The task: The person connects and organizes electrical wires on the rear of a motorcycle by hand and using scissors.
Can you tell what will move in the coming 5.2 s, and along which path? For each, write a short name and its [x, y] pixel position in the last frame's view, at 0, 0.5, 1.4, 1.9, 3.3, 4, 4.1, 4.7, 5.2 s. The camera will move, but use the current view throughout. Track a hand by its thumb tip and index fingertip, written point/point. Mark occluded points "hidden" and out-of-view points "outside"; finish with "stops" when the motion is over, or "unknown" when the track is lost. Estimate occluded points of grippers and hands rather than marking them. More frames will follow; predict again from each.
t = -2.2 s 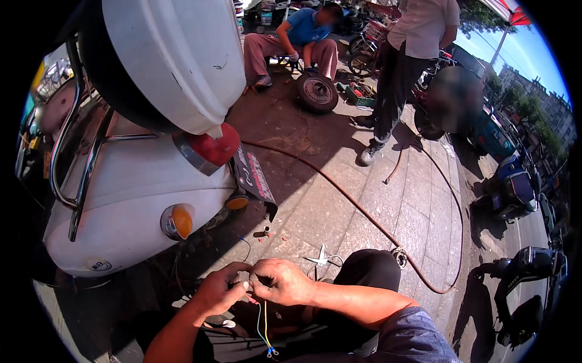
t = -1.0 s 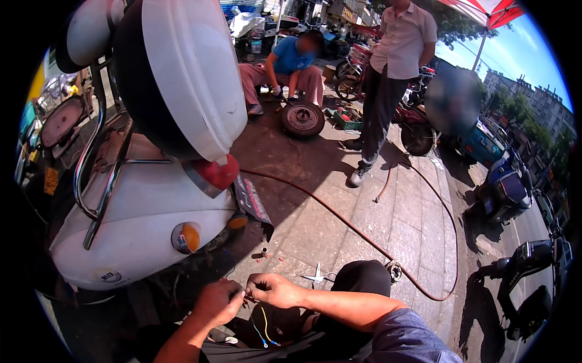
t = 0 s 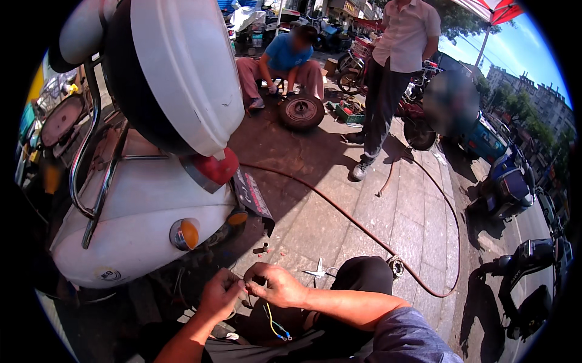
wire harness with red clips and ring-terminal leads: [248, 296] [249, 304] [234, 296] [251, 297] [255, 338] [245, 326] [239, 339] [234, 314] [240, 305]
short dark wire with white connector: hidden hidden hidden hidden [289, 337] [271, 330] [264, 343] hidden hidden
left hand: [243, 281]/[239, 284] [243, 294]/[240, 297] [232, 283]/[232, 282] [246, 287]/[246, 281] [257, 330]/[256, 325] [250, 315]/[248, 318] [248, 325]/[250, 328] [239, 296]/[241, 307] [240, 286]/[246, 289]
right hand: [250, 285]/[248, 278] [253, 291]/[247, 293] [258, 284]/[257, 278] [259, 286]/[263, 276] [281, 329]/[289, 327] [262, 319]/[267, 319] [263, 329]/[270, 328] [256, 300]/[257, 297] [253, 292]/[250, 279]

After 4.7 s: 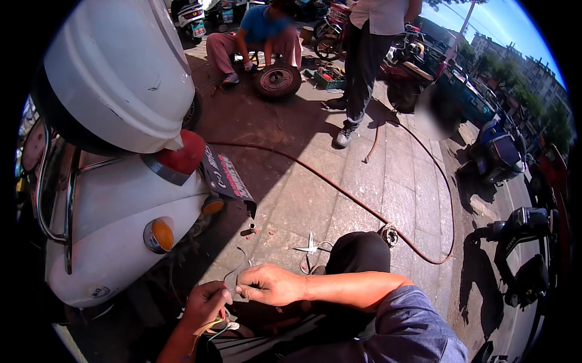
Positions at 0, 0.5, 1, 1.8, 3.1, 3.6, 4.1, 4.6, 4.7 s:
wire harness with red clips and ring-terminal leads: [223, 310] [228, 299] [241, 298] [247, 294] [238, 298] [233, 302] [239, 304] [237, 294] [238, 293]
left hand: [226, 291]/[229, 302] [226, 278]/[233, 280] [232, 282]/[237, 280] [239, 280]/[237, 274] [234, 284]/[238, 286] [231, 287]/[234, 291] [236, 290]/[237, 296] [229, 281]/[238, 283] [229, 281]/[239, 283]
right hand: [243, 294]/[244, 290] [239, 284]/[234, 271] [237, 278]/[239, 270] [246, 280]/[244, 272] [244, 287]/[240, 278] [238, 283]/[238, 279] [239, 288]/[238, 282] [234, 284]/[234, 272] [234, 285]/[234, 272]

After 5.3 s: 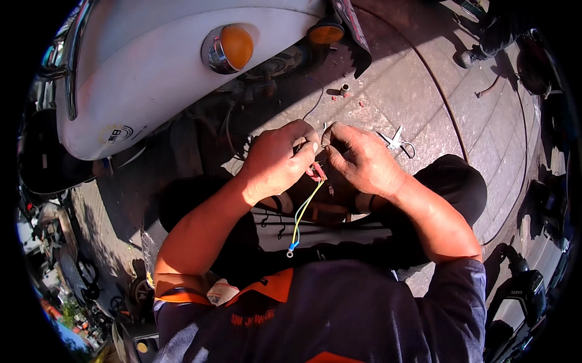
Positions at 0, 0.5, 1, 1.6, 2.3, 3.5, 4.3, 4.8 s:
wire harness with red clips and ring-terminal leads: [316, 169] [298, 183] [200, 132] [259, 118] [300, 127] [313, 125] [302, 124] [302, 121]
short dark wire with white connector: hidden [328, 215] [347, 154] hidden hidden hidden hidden hidden
left hand: [314, 146]/[312, 145] [307, 159]/[298, 168] [204, 99]/[208, 115] [242, 121]/[266, 92] [283, 134]/[300, 108] [294, 118]/[299, 114] [293, 111]/[297, 117] [285, 108]/[293, 111]
right hand: [332, 151]/[336, 142] [324, 161]/[324, 161] [381, 118]/[374, 116] [343, 128]/[340, 117] [310, 140]/[306, 116] [320, 136]/[316, 113] [322, 122]/[314, 131] [325, 131]/[320, 110]

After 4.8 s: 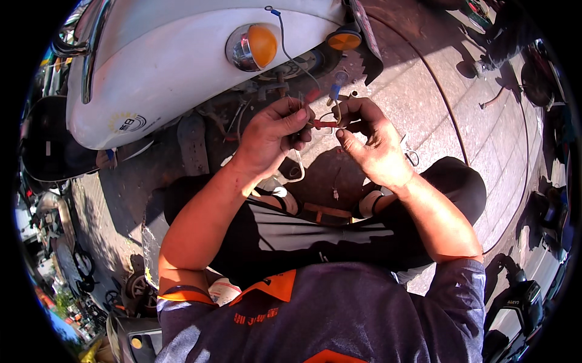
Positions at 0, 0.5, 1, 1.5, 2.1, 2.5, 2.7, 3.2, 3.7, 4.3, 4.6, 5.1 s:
wire harness with red clips and ring-terminal leads: [317, 123] [328, 126] [342, 127] [342, 126] [344, 129] [338, 131] [338, 134] [332, 132] [336, 132] [347, 127] [352, 136] [334, 109]
left hand: [302, 109]/[309, 112] [312, 127]/[317, 123] [322, 122]/[330, 114] [325, 119]/[334, 122] [329, 136]/[331, 134] [330, 149]/[349, 121] [339, 144]/[342, 120] [323, 126]/[321, 113] [326, 119]/[330, 115] [339, 134]/[339, 135] [342, 144]/[346, 146] [321, 118]/[331, 121]
right hand: [339, 134]/[335, 114] [331, 133]/[327, 125] [355, 118]/[346, 115] [353, 118]/[346, 114] [347, 120]/[337, 113] [343, 124]/[329, 124] [343, 124]/[335, 118] [350, 153]/[337, 137] [359, 156]/[347, 136] [368, 113]/[364, 112] [355, 102]/[350, 108] [347, 131]/[343, 117]

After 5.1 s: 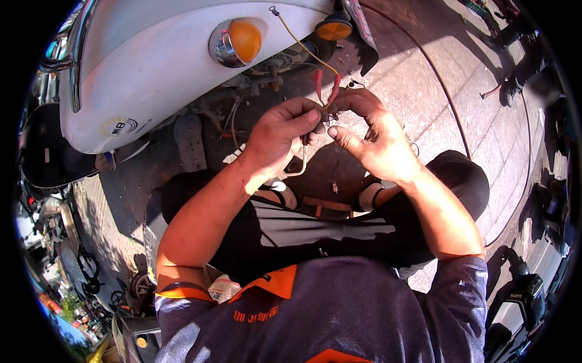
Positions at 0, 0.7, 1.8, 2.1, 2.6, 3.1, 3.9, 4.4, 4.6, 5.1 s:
wire harness with red clips and ring-terminal leads: [326, 102] [329, 109] [332, 106] [328, 103] [327, 108] [321, 100] [314, 94] [319, 102] [314, 102] [308, 91]
left hand: [313, 111]/[323, 114] [316, 119]/[321, 126] [321, 121]/[321, 123] [320, 121]/[321, 118] [320, 125]/[319, 125] [313, 114]/[317, 117] [313, 106]/[321, 103] [319, 113]/[326, 106] [315, 113]/[321, 107] [308, 105]/[323, 94]
right hand: [340, 124]/[336, 110] [344, 125]/[340, 108] [334, 120]/[334, 119] [335, 121]/[339, 106] [333, 127]/[336, 122] [338, 126]/[339, 115] [327, 116]/[323, 105] [329, 112]/[323, 118] [325, 113]/[320, 121] [316, 119]/[316, 114]

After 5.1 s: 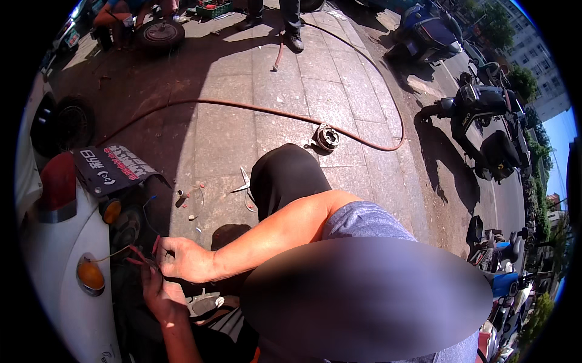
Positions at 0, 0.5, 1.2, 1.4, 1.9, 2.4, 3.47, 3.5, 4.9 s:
wire harness with red clips and ring-terminal leads: [142, 258] [135, 259] [145, 258] [149, 253] [153, 255] [149, 246] [154, 256] [157, 255] [152, 260]
thin wire with small plug: [243, 265] [243, 265] [243, 265] [243, 265] [243, 265] [243, 265] [243, 265] [243, 265] [147, 273]
left hand: [149, 265]/[151, 247] [142, 265]/[147, 246] [145, 262]/[144, 250] [148, 258]/[146, 250] [150, 251]/[153, 248] [166, 257]/[155, 252] [171, 252]/[167, 250] [173, 255]/[168, 251] [166, 254]/[177, 259]
right hand: [162, 267]/[160, 262] [159, 269]/[149, 258] [162, 263]/[154, 252] [164, 259]/[160, 247] [177, 269]/[170, 263] [165, 250]/[165, 241] [236, 230]/[236, 225] [239, 235]/[240, 230] [155, 246]/[157, 248]

